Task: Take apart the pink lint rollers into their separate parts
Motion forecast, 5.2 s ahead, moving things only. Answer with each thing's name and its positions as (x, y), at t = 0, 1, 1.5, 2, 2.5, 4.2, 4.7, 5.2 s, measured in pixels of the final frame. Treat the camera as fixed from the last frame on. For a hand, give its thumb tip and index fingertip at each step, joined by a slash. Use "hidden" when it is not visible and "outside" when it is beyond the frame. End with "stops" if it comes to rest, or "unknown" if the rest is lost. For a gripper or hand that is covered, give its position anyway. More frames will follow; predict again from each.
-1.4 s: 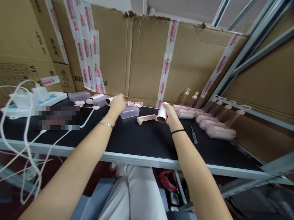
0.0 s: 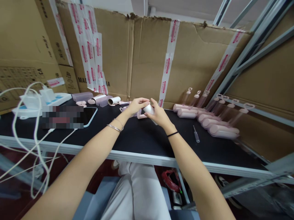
white lint roll: (149, 110) (165, 108) (171, 105) (169, 105) (160, 104) (172, 104) (179, 107) (194, 112)
pink roller frame: (142, 116) (142, 116) (142, 116) (142, 116) (142, 116) hidden hidden (108, 89)
round pink end cap: (151, 107) (172, 101) (180, 102) (179, 103) (171, 103) hidden hidden hidden
left hand: (149, 103)/(150, 101) (145, 107)/(146, 107) (143, 111)/(144, 107) (143, 107)/(146, 105) (152, 104)/(153, 100) unknown
right hand: (146, 115)/(149, 100) (169, 100)/(174, 100) (179, 99)/(181, 101) (178, 99)/(180, 102) (168, 99)/(170, 101) (181, 101)/(178, 103) unknown

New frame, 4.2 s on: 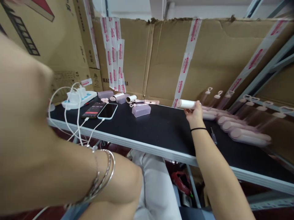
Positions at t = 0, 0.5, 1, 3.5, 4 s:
white lint roll: (187, 105) (196, 107) (211, 112) (199, 160) (173, 161)
pink roller frame: hidden hidden (131, 89) (156, 126) (156, 126)
round pink end cap: hidden hidden hidden (222, 162) (191, 162)

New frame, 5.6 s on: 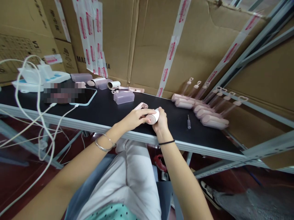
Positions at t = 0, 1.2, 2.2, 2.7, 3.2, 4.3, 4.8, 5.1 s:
white lint roll: (154, 117) (152, 114) (147, 115) (147, 115) (145, 115) (148, 109) (150, 109) (155, 106)
pink roller frame: (142, 106) (152, 100) (134, 105) (134, 104) (134, 105) (135, 101) (142, 99) (145, 104)
round pink end cap: hidden (158, 104) (152, 106) (151, 106) (148, 106) (150, 101) (151, 96) (158, 95)
left hand: (151, 121)/(155, 114) (141, 114)/(146, 116) (140, 112)/(136, 111) (137, 111)/(135, 111) (138, 111)/(136, 111) (139, 111)/(138, 110) (142, 115)/(142, 115) (145, 119)/(145, 119)

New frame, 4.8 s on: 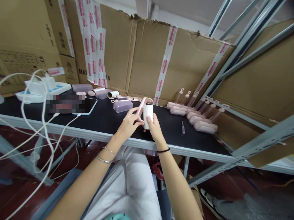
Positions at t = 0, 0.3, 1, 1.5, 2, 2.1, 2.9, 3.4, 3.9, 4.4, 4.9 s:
white lint roll: (148, 116) (152, 114) (153, 115) (154, 116) (142, 112) (141, 113) (157, 114) (146, 111) (139, 116) (133, 121) (133, 121)
pink roller frame: (142, 108) (144, 112) (147, 116) (148, 117) (126, 118) (122, 121) (146, 128) (143, 126) (131, 125) (126, 129) (128, 130)
round pink end cap: (149, 105) (155, 104) (156, 107) (157, 109) (140, 105) (138, 107) (157, 105) (144, 99) (134, 107) (123, 115) hidden
left hand: (142, 122)/(141, 122) (145, 125)/(144, 126) (148, 130)/(147, 123) (145, 127)/(144, 129) (143, 126)/(141, 130) (143, 126)/(141, 129) (147, 136)/(143, 127) (145, 123)/(142, 119) (131, 111)/(123, 104) (117, 109)/(121, 110) (120, 110)/(126, 111)
right hand: (147, 116)/(147, 115) (153, 114)/(151, 113) unknown

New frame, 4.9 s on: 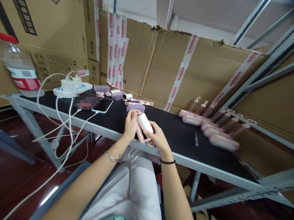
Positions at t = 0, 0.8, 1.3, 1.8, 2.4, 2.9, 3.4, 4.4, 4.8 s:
white lint roll: (145, 124) (140, 118) (140, 119) (145, 119) (149, 120) (149, 125) (150, 125) (158, 131) (157, 131)
pink roller frame: (139, 132) (135, 125) (136, 127) (142, 127) (144, 129) (142, 132) (142, 131) (151, 134) (150, 133)
round pink end cap: (150, 142) (151, 142) (150, 127) (153, 128) (157, 128) (152, 134) stops
left hand: (135, 111)/(139, 114) (134, 111)/(130, 110) (138, 112)/(135, 111) (148, 120)/(138, 110) (151, 126)/(140, 109) (149, 122)/(146, 113) (145, 114)/(153, 118) (154, 134)/(154, 130) (154, 134)/(151, 131)
right hand: (145, 132)/(145, 124) (147, 145)/(148, 134) (151, 128)/(152, 123) (154, 128)/(155, 126) (157, 128)/(158, 123) (154, 135)/(151, 125) (151, 134)/(150, 122) (156, 135)/(155, 126) (157, 135)/(151, 131)

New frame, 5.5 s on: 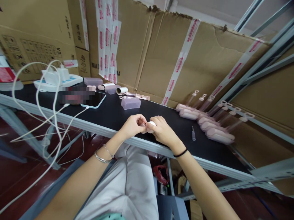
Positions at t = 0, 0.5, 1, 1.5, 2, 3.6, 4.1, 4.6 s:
white lint roll: (152, 125) (151, 124) (147, 122) (148, 121) (153, 123) (146, 108) (143, 108) (140, 108)
pink roller frame: (144, 128) (144, 125) (142, 123) (142, 121) (149, 124) (144, 116) stops
translucent purple roller cover: (131, 103) (131, 103) (131, 103) (131, 103) (135, 104) (147, 107) (143, 108) (139, 109)
round pink end cap: (148, 126) (147, 124) (145, 122) (144, 121) (148, 123) hidden hidden hidden
pink roller handle: (143, 97) (143, 97) (143, 97) (143, 97) (143, 97) (143, 97) (132, 90) (120, 81)
left hand: (148, 129)/(145, 124) (150, 130)/(147, 122) (148, 128)/(147, 117) (147, 123)/(143, 110) (137, 109)/(133, 100) (150, 110)/(143, 98) unknown
right hand: (153, 128)/(145, 126) (153, 127)/(146, 124) (148, 126)/(145, 116) (147, 125)/(146, 114) (155, 117)/(152, 112) (154, 99)/(156, 96) (124, 95)/(124, 92) (124, 88)/(126, 84)

